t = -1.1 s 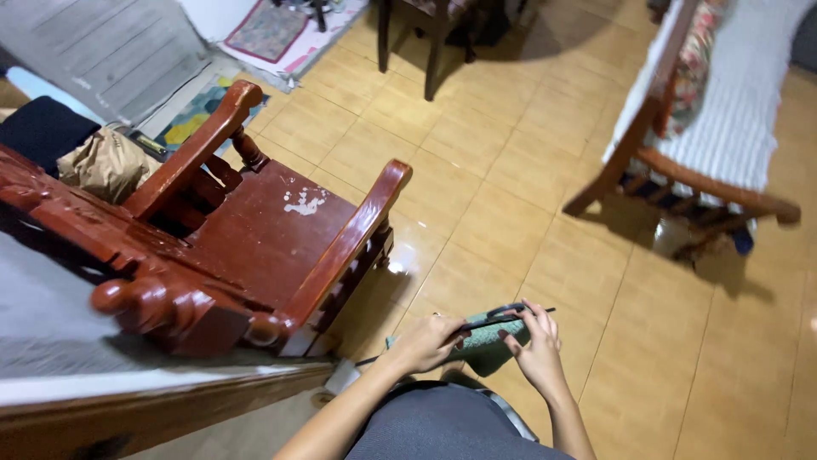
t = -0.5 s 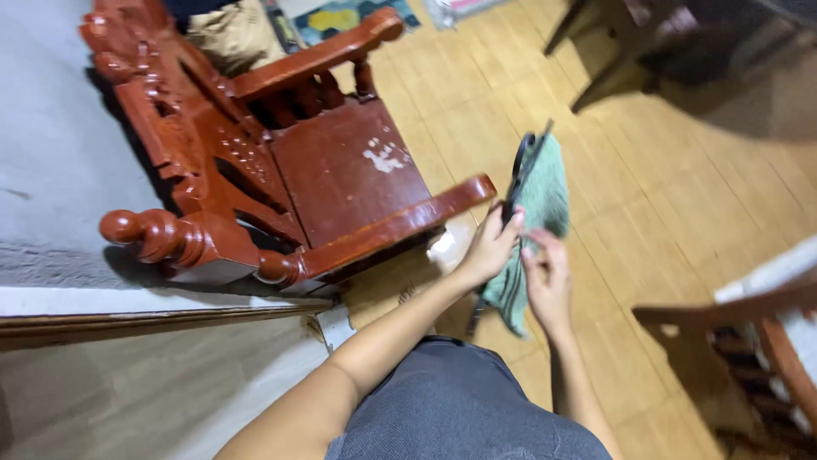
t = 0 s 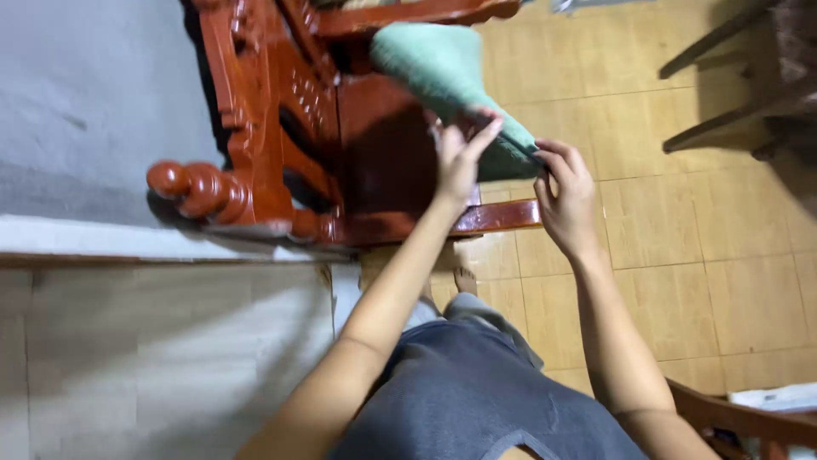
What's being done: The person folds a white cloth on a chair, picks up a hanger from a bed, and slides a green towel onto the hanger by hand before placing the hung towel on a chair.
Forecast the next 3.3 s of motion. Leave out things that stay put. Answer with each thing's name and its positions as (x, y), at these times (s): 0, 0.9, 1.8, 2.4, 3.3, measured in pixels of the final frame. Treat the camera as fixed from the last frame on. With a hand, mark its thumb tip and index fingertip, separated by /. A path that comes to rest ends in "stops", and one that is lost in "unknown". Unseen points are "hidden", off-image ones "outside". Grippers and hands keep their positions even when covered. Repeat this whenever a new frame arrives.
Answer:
green towel: (453, 89) (420, 198) (426, 218) stops
black hanger: (500, 133) hidden (512, 239) (512, 239) hidden
left hand: (491, 128)/(488, 119) (384, 208)/(389, 210) (422, 279)/(405, 275) (372, 331)/(383, 311) (256, 437)/(243, 430)
right hand: (540, 176)/(537, 155) (506, 189)/(484, 179) (513, 280)/(494, 260) (442, 294)/(431, 295) (272, 336)/(265, 345)

